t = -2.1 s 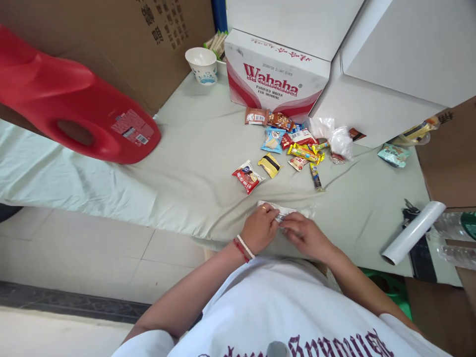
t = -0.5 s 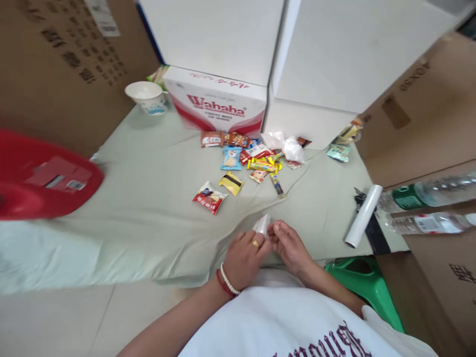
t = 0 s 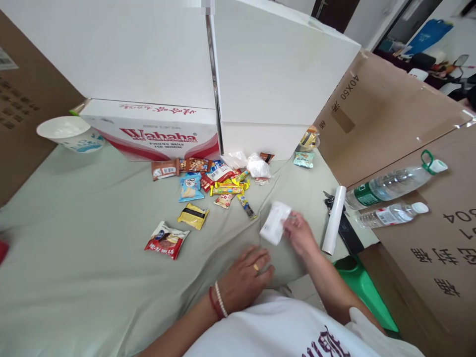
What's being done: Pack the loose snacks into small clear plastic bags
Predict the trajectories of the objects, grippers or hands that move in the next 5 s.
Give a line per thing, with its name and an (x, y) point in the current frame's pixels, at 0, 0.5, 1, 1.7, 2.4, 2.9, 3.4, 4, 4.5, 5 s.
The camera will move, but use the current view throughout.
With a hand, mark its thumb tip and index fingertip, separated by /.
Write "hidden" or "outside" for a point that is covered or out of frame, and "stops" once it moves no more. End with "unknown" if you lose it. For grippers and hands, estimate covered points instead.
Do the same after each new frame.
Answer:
white packet wrapped in clear plastic: (275, 222) (293, 185) (305, 161) stops
clear plastic bag: hidden hidden hidden (222, 210) (222, 253) (224, 249) (223, 247) (213, 258) (210, 264) (221, 255)
left hand: (265, 275)/(270, 271) (190, 302)/(196, 291) (185, 303)/(193, 295) (185, 285)/(197, 276) (214, 260)/(215, 262) (223, 261)/(226, 260) (209, 266)/(207, 269) (207, 269)/(209, 275) (206, 271)/(208, 271) (182, 274)/(191, 272)

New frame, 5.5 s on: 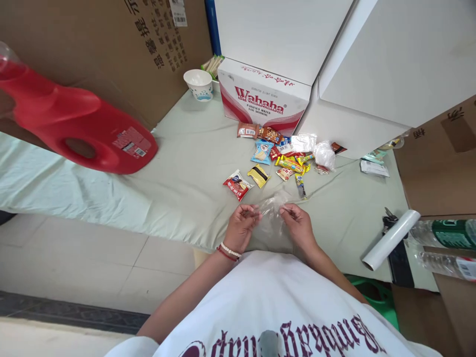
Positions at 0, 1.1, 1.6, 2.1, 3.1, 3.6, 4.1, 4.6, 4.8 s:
clear plastic bag: (272, 213) (282, 221) (284, 228) (280, 220) (280, 224) stops
bunch of yellow snack sticks: (291, 163) (291, 163) (291, 163) (291, 163) (286, 160) (290, 163) (308, 175) (326, 169) (347, 169)
left hand: (260, 218)/(254, 214) (264, 226)/(265, 214) (276, 216)/(269, 222) unknown
right hand: (279, 211)/(278, 213) (290, 227)/(290, 228) (296, 218)/(294, 217) (312, 219)/(312, 222) (292, 170)/(293, 164) (294, 169)/(296, 162) (302, 177)/(310, 177) (316, 179)/(318, 175) (334, 181)/(339, 176)

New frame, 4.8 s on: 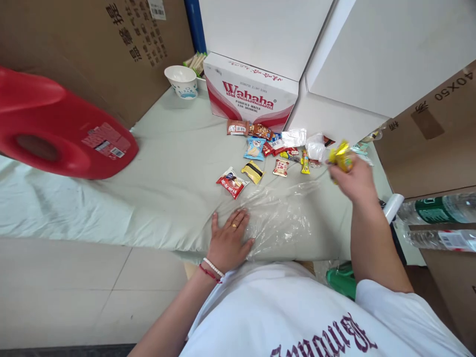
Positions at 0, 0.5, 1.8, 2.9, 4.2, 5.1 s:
clear plastic bag: (281, 218) (281, 218) (281, 212) (277, 214) (280, 207) (276, 218)
bunch of yellow snack sticks: (341, 157) (300, 212) (276, 218) (266, 215) (276, 207) (272, 218)
left hand: (251, 239)/(253, 217) (255, 243)/(251, 214) (250, 213)/(246, 217) (247, 212)/(249, 212) (266, 215)/(268, 205) (262, 220)/(268, 214)
right hand: (330, 169)/(334, 165) (296, 221)/(297, 219) (304, 215)/(302, 218) (278, 232)/(262, 228) (281, 214)/(273, 214) (278, 218)/(271, 216)

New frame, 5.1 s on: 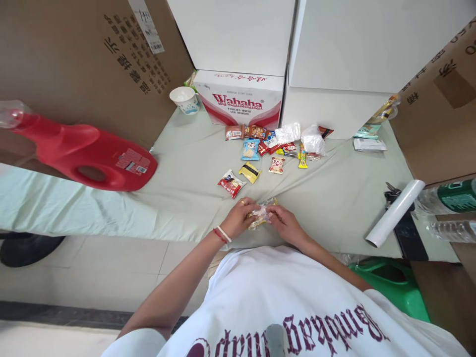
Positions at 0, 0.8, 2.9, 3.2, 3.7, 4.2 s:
clear plastic bag: (261, 214) (282, 205) (378, 128) stops
bunch of yellow snack sticks: (261, 214) (281, 205) (378, 128) stops
clear plastic bag: (285, 134) (285, 134) (285, 134) (283, 135) (272, 167) (270, 193)
left hand: (256, 216)/(261, 210) (280, 220)/(280, 222) (236, 219)/(241, 219) (237, 222)/(241, 221) (247, 204)/(250, 204) (260, 195)/(261, 198)
right hand: (269, 214)/(264, 212) (287, 209)/(287, 211) (340, 129)/(335, 133) (283, 137)/(283, 134) (272, 166)/(275, 167) (269, 190)/(273, 193)

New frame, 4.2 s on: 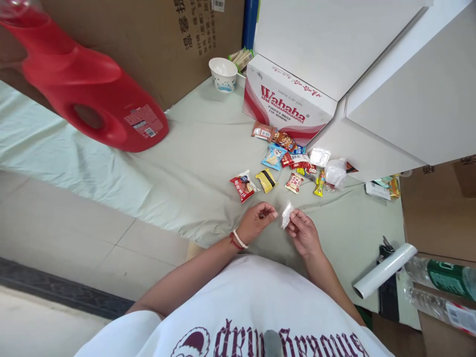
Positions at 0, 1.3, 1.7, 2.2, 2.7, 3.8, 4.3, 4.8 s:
clear plastic bag: (287, 215) (292, 217) (282, 226) (283, 227) (285, 226) (287, 229) (270, 210) (260, 204)
left hand: (279, 215)/(276, 216) (266, 212)/(260, 217) (277, 200)/(278, 214) (287, 224)/(282, 224) (288, 225)/(283, 225) (259, 213)/(256, 214) (240, 207)/(235, 206) (244, 202)/(237, 202)
right hand: (291, 214)/(291, 217) (309, 220)/(308, 221) (289, 243)/(281, 239) (288, 244)/(280, 241) (286, 231)/(282, 234) (313, 229)/(310, 233) (304, 229)/(304, 242) (270, 216)/(266, 216)

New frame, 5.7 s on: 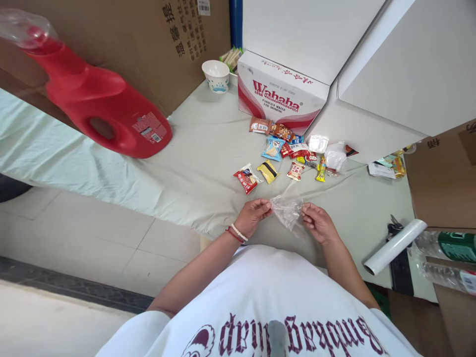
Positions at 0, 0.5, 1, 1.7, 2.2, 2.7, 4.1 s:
clear plastic bag: (287, 213) (292, 211) (292, 207) (291, 210) (295, 213) (281, 215) (286, 193)
left hand: (273, 204)/(271, 208) (281, 209)/(280, 212) (282, 222)/(286, 225) (292, 211)/(286, 207) (282, 208)/(275, 209) (269, 190)/(260, 193) (276, 208)/(280, 218)
right hand: (301, 210)/(303, 212) (305, 208)/(301, 209) (291, 201)/(293, 207) (288, 211)/(286, 217) (302, 203)/(303, 193) (297, 224)/(295, 218) (277, 218)/(271, 216)

